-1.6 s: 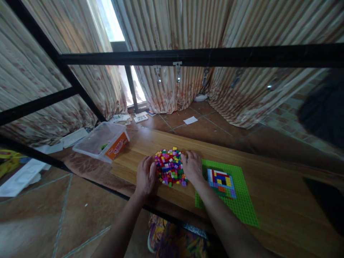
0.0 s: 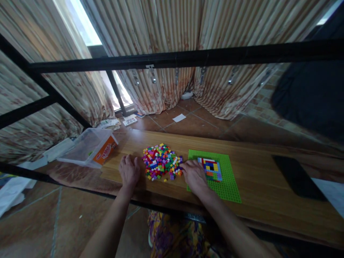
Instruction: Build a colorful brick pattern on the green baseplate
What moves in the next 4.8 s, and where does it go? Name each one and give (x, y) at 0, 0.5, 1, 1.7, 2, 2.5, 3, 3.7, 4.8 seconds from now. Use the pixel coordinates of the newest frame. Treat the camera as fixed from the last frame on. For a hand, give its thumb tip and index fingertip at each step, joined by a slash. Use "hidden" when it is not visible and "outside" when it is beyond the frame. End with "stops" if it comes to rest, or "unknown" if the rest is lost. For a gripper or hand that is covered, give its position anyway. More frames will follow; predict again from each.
small purple brick: hidden hidden hidden hidden hidden (181, 159) (182, 160) (181, 161) (203, 157)
right hand: (183, 169)/(179, 168) (188, 166)/(183, 166) (212, 158)/(207, 157) (201, 157)/(194, 153) (200, 158)/(194, 155) (205, 155)/(201, 148) (184, 158)/(180, 160) (183, 160)/(180, 163) (208, 156)/(201, 157)

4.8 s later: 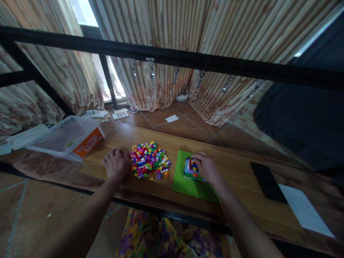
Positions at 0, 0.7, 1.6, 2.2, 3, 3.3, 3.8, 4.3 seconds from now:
right hand: (196, 158)/(189, 159) (191, 159)/(185, 150) (192, 157)/(189, 147) (188, 158)/(187, 155) (189, 156)/(188, 161) stops

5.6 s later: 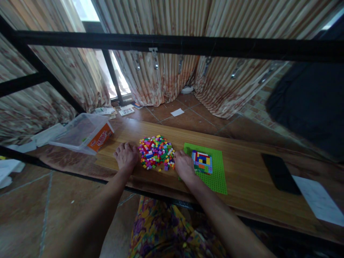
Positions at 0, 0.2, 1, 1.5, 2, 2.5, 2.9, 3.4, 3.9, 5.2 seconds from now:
right hand: (178, 157)/(174, 158) (176, 157)/(174, 159) (198, 154)/(193, 155) (195, 153)/(190, 152) (198, 149)/(197, 149) (193, 151)/(193, 151) (193, 151)/(193, 151) (198, 146)/(196, 150) (184, 154)/(180, 154) (175, 162)/(175, 165)

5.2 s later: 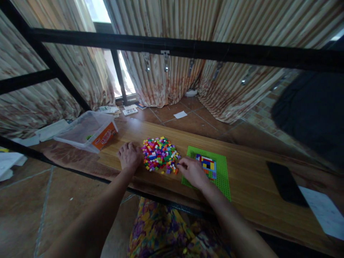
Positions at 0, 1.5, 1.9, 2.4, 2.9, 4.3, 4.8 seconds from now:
right hand: (179, 165)/(178, 168) (203, 155)/(202, 156) (199, 154)/(198, 155) (198, 155)/(197, 156) (187, 160)/(183, 160) (181, 159)/(178, 162) (175, 154)/(174, 150)

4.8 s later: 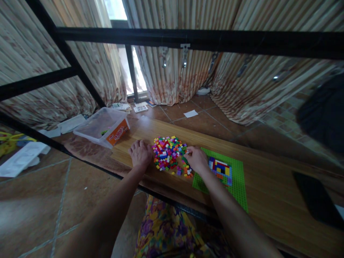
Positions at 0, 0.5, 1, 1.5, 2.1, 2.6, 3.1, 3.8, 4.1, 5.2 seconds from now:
small white brick: hidden (183, 157) (183, 154) (186, 149) hidden hidden (202, 178) (230, 168) (220, 158) (216, 160)
left hand: (148, 146)/(144, 142) (148, 146)/(144, 142) (148, 146)/(144, 142) (143, 144)/(141, 140) (191, 170)/(191, 178) (194, 174)/(198, 180) (194, 164)/(197, 179) (189, 154)/(181, 154) (190, 152)/(184, 153) (210, 156)/(213, 161)
right hand: (186, 154)/(185, 150) (183, 158)/(182, 152) (182, 155)/(182, 153) (187, 150)/(184, 155) (196, 173)/(191, 177) (198, 176)/(192, 180) (205, 169)/(199, 174) (229, 167)/(229, 167) (220, 159)/(220, 159) (218, 161)/(213, 159)

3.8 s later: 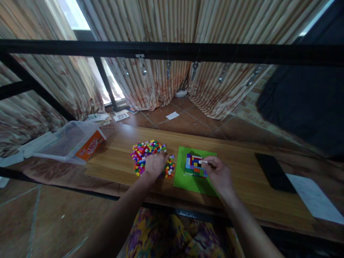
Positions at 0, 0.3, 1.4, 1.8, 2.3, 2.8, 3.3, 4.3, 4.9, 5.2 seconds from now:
small white brick: (203, 162) (195, 154) (193, 157) (193, 156) (203, 153) (219, 174) (237, 197) (214, 195) (169, 160) (164, 156)
left hand: (168, 155)/(162, 157) (169, 153)/(164, 156) (188, 153)/(192, 158) (188, 154)/(190, 158) (188, 155)/(190, 158) (181, 155)/(183, 160) (185, 176)/(187, 173) (153, 180)/(156, 176) (141, 166)/(142, 159) (144, 164)/(143, 157)
right hand: (201, 161)/(203, 161) (195, 155)/(195, 155) (194, 158)/(191, 156) (194, 156)/(191, 156) (204, 155)/(200, 155) (219, 175)/(216, 172) (240, 200)/(233, 192) (219, 199)/(214, 193) (171, 161)/(167, 161) (165, 156)/(161, 158)

